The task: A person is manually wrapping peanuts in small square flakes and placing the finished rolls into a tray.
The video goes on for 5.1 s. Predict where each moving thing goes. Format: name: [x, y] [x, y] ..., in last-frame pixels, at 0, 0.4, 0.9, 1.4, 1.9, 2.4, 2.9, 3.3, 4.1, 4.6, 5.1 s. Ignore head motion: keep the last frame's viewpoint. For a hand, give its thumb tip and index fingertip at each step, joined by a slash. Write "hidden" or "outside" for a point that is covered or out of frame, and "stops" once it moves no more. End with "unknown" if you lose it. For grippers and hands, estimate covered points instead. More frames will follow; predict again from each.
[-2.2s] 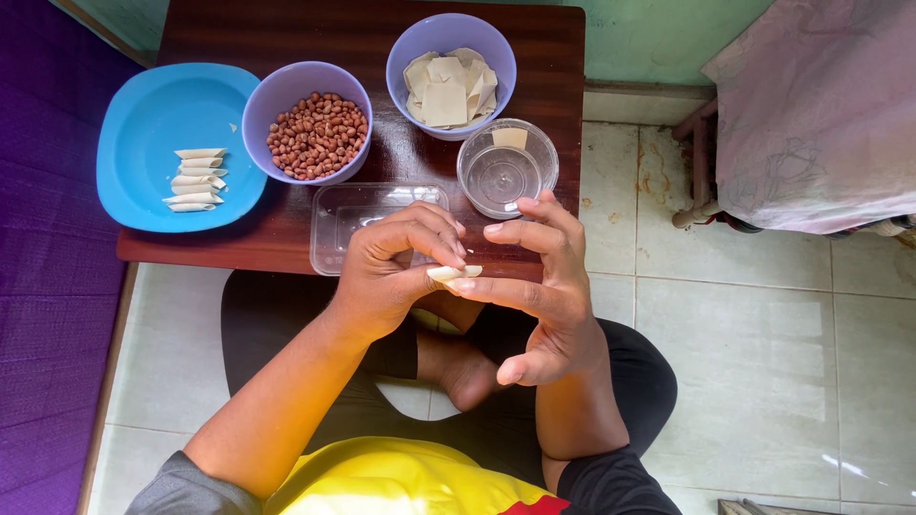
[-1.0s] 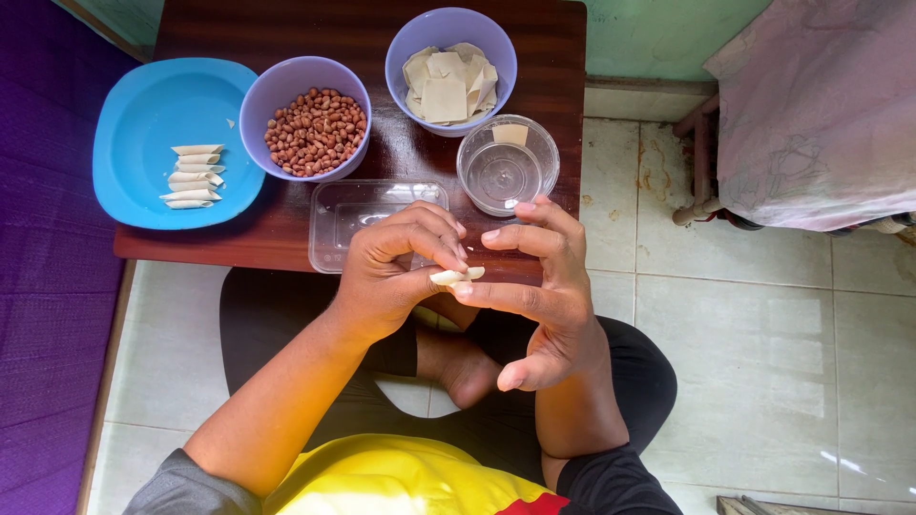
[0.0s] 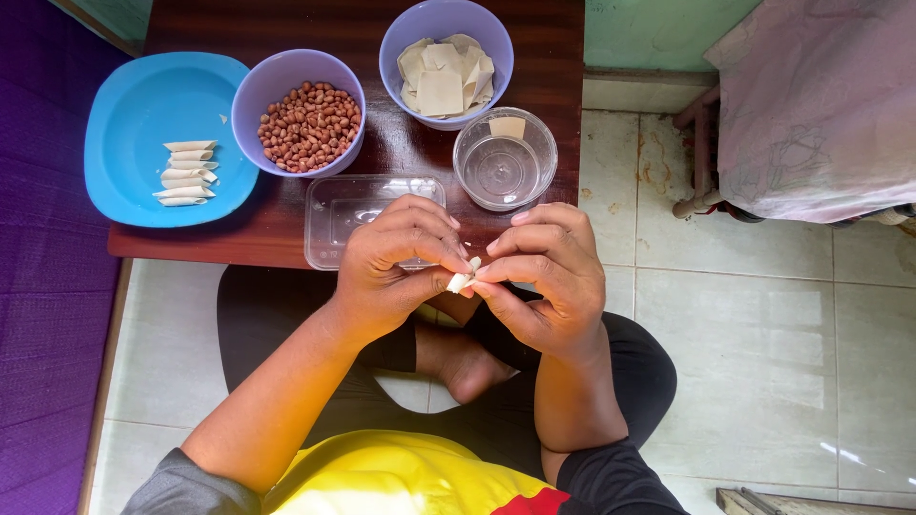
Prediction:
rolled pale dough wrapper: [464, 276] [467, 275] [470, 269] [479, 258] [485, 257] [488, 254] [488, 251] [486, 247] [469, 245] [459, 240] [460, 239]
left hand: [473, 278]/[465, 268] [476, 281]/[469, 266] [477, 279]/[479, 264] [480, 279]/[498, 249] [484, 286]/[502, 242] [491, 297]/[505, 241] [493, 298]/[506, 239] [493, 296]/[503, 234] [470, 257]/[481, 241] [464, 251]/[462, 230] [465, 256]/[463, 234]
right hand: [471, 278]/[476, 272] [471, 266]/[483, 264] [471, 266]/[498, 253] [472, 261]/[493, 228] [482, 257]/[503, 241] [486, 248]/[508, 242] [487, 245]/[517, 258] [487, 242]/[514, 253] [470, 254]/[491, 232] [470, 249]/[477, 240] [466, 243]/[472, 242]

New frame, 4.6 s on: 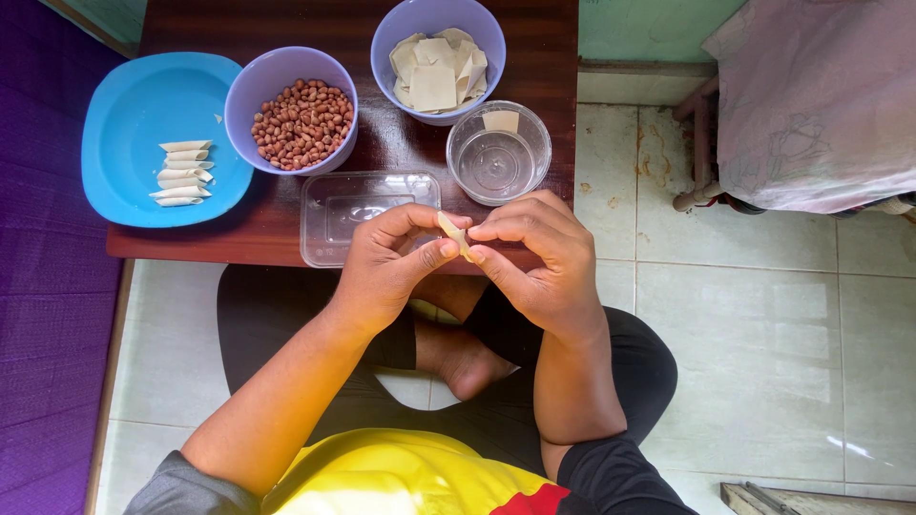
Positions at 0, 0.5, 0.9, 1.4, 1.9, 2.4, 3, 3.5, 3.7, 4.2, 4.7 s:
rolled pale dough wrapper: [457, 236] [457, 236] [460, 240] [465, 251] [458, 246] [456, 238] [455, 237] [465, 230] [464, 226] [462, 217] [459, 217]
left hand: [461, 247]/[459, 227] [462, 253]/[460, 230] [466, 257]/[461, 235] [468, 265]/[463, 238] [462, 258]/[456, 218] [462, 251]/[444, 199] [459, 249]/[409, 178] [463, 247]/[425, 166] [466, 250]/[433, 168] [461, 235]/[442, 186] [466, 238]/[446, 186]
right hand: [467, 245]/[474, 236] [463, 239]/[469, 238] [466, 244]/[475, 248] [467, 259]/[488, 232] [461, 273]/[482, 235] [455, 257]/[475, 229] [455, 257]/[469, 233] [472, 244]/[480, 221] [473, 239]/[479, 222] [471, 227]/[469, 215] [470, 223]/[472, 213]

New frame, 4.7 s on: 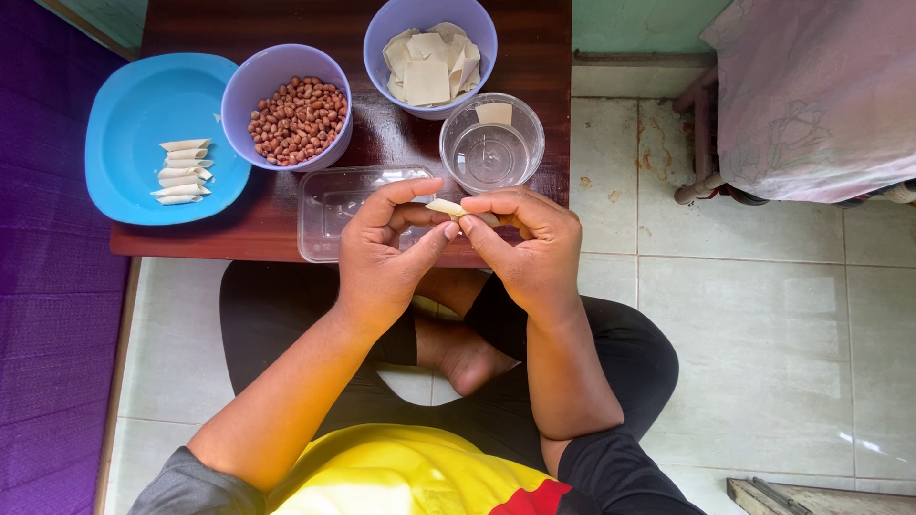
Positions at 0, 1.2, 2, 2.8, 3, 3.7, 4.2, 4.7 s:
rolled pale dough wrapper: [452, 210] [464, 218] [460, 222] [452, 229] [452, 229] [451, 227] stops
left hand: [459, 231]/[439, 179] [461, 239]/[455, 198] [467, 248]/[457, 204] [457, 239]/[435, 207] [458, 242]/[436, 211] [455, 239]/[442, 216] [449, 232]/[434, 195] [447, 234]/[435, 192]
right hand: [463, 216]/[464, 205] [461, 230]/[463, 209] [466, 234]/[470, 216] stops

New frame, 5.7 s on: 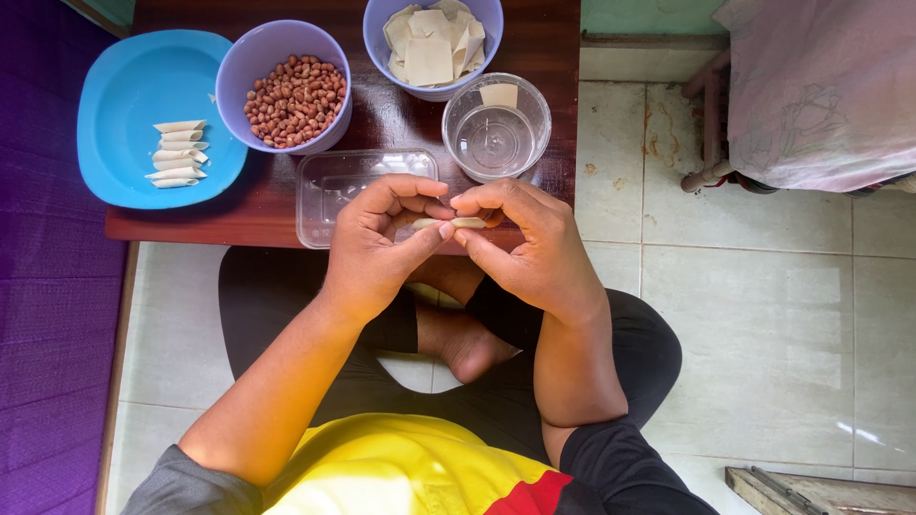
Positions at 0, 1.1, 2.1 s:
rolled pale dough wrapper: [449, 223] [372, 280] [174, 235]
left hand: [454, 228]/[441, 186] [340, 288]/[344, 289] [180, 241]/[181, 228]
right hand: [454, 233]/[457, 211] [376, 285]/[385, 258] [188, 233]/[158, 224]

